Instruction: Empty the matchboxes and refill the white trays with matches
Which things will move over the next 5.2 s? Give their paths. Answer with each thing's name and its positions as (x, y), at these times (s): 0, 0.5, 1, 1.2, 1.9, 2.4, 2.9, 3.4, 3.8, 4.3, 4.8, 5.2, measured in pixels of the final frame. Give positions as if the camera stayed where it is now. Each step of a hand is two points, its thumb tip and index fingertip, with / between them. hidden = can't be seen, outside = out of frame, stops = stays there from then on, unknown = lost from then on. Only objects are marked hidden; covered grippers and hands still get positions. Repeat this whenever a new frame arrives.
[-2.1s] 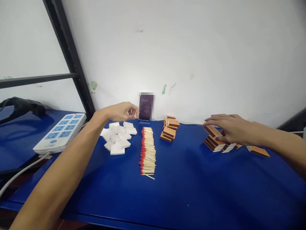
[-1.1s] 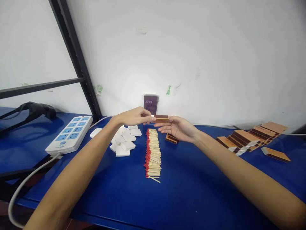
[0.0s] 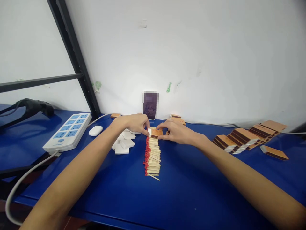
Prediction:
orange matchbox sleeve: (157, 132) (160, 133) (163, 133) (164, 133) (177, 121) stops
white matchbox tray: (150, 132) (150, 132) (152, 133) (152, 132) (137, 125) (131, 125) (126, 130) stops
orange matchbox sleeve: hidden hidden hidden hidden hidden hidden hidden hidden hidden hidden (208, 137) (216, 151)
left hand: (150, 137)/(148, 132) (148, 136)/(146, 132) (146, 136)/(147, 132) (147, 136)/(147, 132) (133, 127)/(132, 123) (126, 128)/(122, 125) (131, 121)/(126, 121) (145, 138)/(143, 125) (138, 139)/(138, 128) (139, 134)/(138, 126) (137, 130)/(135, 131) (139, 132)/(137, 133)
right hand: (157, 138)/(156, 131) (160, 138)/(160, 132) (166, 137)/(164, 133) (166, 135)/(165, 132) (179, 124)/(178, 119) (177, 131)/(180, 130) (180, 121)/(185, 123) (222, 138)/(212, 129) (230, 146)/(207, 137) unknown

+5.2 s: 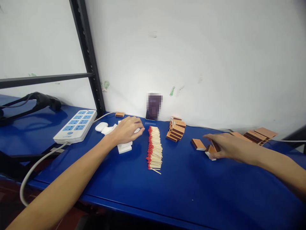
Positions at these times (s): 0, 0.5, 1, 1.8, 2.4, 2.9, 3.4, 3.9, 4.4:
orange matchbox sleeve: (213, 151) (168, 139) (170, 146) (174, 144) (175, 149) (163, 165) (176, 169) (175, 172) (166, 190)
white matchbox tray: hidden hidden (162, 144) hidden hidden (150, 165) (154, 166) stops
left hand: (144, 128)/(142, 130) (151, 136)/(158, 134) (166, 153)/(166, 141) (167, 140)/(156, 153) (168, 147)/(157, 155) (150, 173)/(153, 159) stops
right hand: (208, 153)/(202, 141) (165, 145)/(165, 136) (173, 154)/(166, 141) (175, 145)/(173, 146) (174, 149)/(172, 150) (165, 173)/(158, 161) (178, 176)/(171, 164) (177, 180)/(172, 168) (170, 200)/(162, 184)

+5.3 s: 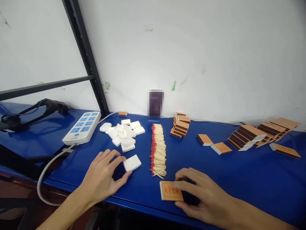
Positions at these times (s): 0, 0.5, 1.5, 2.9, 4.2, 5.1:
orange matchbox sleeve: (171, 191) (176, 140) stops
orange matchbox sleeve: (205, 140) (205, 140) (205, 140) (176, 145) (173, 156) (178, 134)
white matchbox tray: hidden hidden hidden (165, 144) (160, 153) (162, 150)
left hand: (128, 168)/(125, 160) (152, 181)/(152, 157) (155, 168)/(159, 149) (163, 149)/(163, 139) (155, 157)/(158, 152) (156, 153)/(158, 145)
right hand: (179, 199)/(171, 188) (178, 144)/(178, 141) (209, 148)/(199, 137) (178, 145)/(167, 140) (174, 163)/(170, 156) (185, 139)/(182, 139)

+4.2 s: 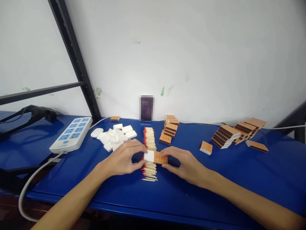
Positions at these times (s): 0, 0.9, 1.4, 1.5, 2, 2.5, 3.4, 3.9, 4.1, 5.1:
orange matchbox sleeve: (161, 158) (167, 137) (166, 137) (166, 137) (166, 137) (166, 137) (166, 137) (166, 137) hidden hidden
white matchbox tray: (149, 156) (151, 152) (122, 147) (121, 147) (116, 152) stops
orange matchbox sleeve: (207, 148) (207, 148) (206, 155) (204, 154) (174, 159) (170, 162) (156, 179) (176, 152) (167, 135) (167, 135)
white matchbox tray: hidden hidden hidden hidden hidden (168, 165) (145, 180) (150, 178) (150, 176) (123, 159)
left hand: (145, 160)/(148, 155) (146, 156)/(148, 149) (118, 150)/(119, 142) (117, 149)/(117, 142) (142, 166)/(147, 155) (148, 174)/(155, 160) (143, 185)/(149, 175) (142, 183)/(148, 175) (142, 182)/(148, 172) (132, 224)/(137, 226)
right hand: (163, 165)/(159, 159) (173, 142)/(171, 141) (215, 160)/(197, 153) (209, 159)/(194, 152) (175, 158)/(172, 151) (172, 153)/(170, 157) (161, 184)/(152, 172) (178, 156)/(175, 148) (170, 139)/(169, 135) (221, 131)/(220, 127)

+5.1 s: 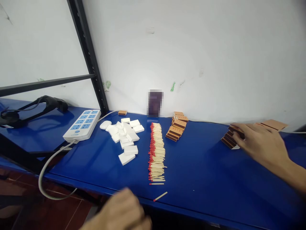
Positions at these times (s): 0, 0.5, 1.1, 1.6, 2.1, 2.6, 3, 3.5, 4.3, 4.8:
orange matchbox sleeve: (237, 132) (217, 144) (198, 157) (198, 157) (198, 155) (198, 155) (199, 154) (173, 149) (163, 156) (174, 160)
white matchbox tray: hidden hidden hidden hidden hidden hidden hidden (164, 150) (153, 155) (158, 158)
left hand: (140, 209)/(145, 212) (158, 212)/(170, 204) (165, 216)/(179, 214) (158, 178)/(164, 167) (158, 174)/(157, 158) (157, 172)/(157, 158) (157, 174)/(157, 162) (161, 159)/(162, 142) (153, 160)/(156, 150) (152, 163)/(153, 153)
right hand: (236, 129)/(234, 126) (218, 146)/(210, 139) (197, 161)/(189, 154) (197, 160)/(190, 153) (198, 158)/(191, 151) (200, 159)/(192, 151) (202, 157)/(194, 153) (181, 151)/(172, 148) (164, 162)/(160, 151) (176, 165)/(171, 156)

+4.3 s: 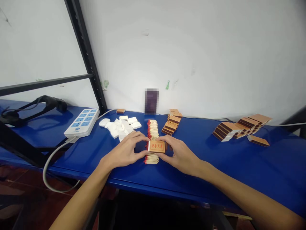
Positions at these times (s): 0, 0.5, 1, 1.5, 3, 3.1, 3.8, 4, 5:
orange matchbox sleeve: (157, 146) (167, 150) (185, 131) (171, 124) (171, 123) (171, 123) (171, 123) (171, 123) (177, 125)
white matchbox tray: (149, 146) (153, 149) (155, 148) (138, 133) (130, 135) (130, 134) (131, 134) hidden hidden
orange matchbox: hidden hidden hidden hidden hidden (226, 127) (214, 123) (190, 137) (179, 140)
left hand: (149, 152)/(151, 142) (148, 154)/(149, 146) (149, 153)/(150, 144) (135, 138)/(134, 132) (131, 145)/(135, 140) (132, 146)/(135, 139) (135, 144)/(132, 152) (141, 132)/(130, 142) (172, 134)/(176, 116)
right hand: (159, 153)/(155, 143) (170, 156)/(165, 148) (183, 136)/(184, 128) (173, 125)/(173, 120) unknown

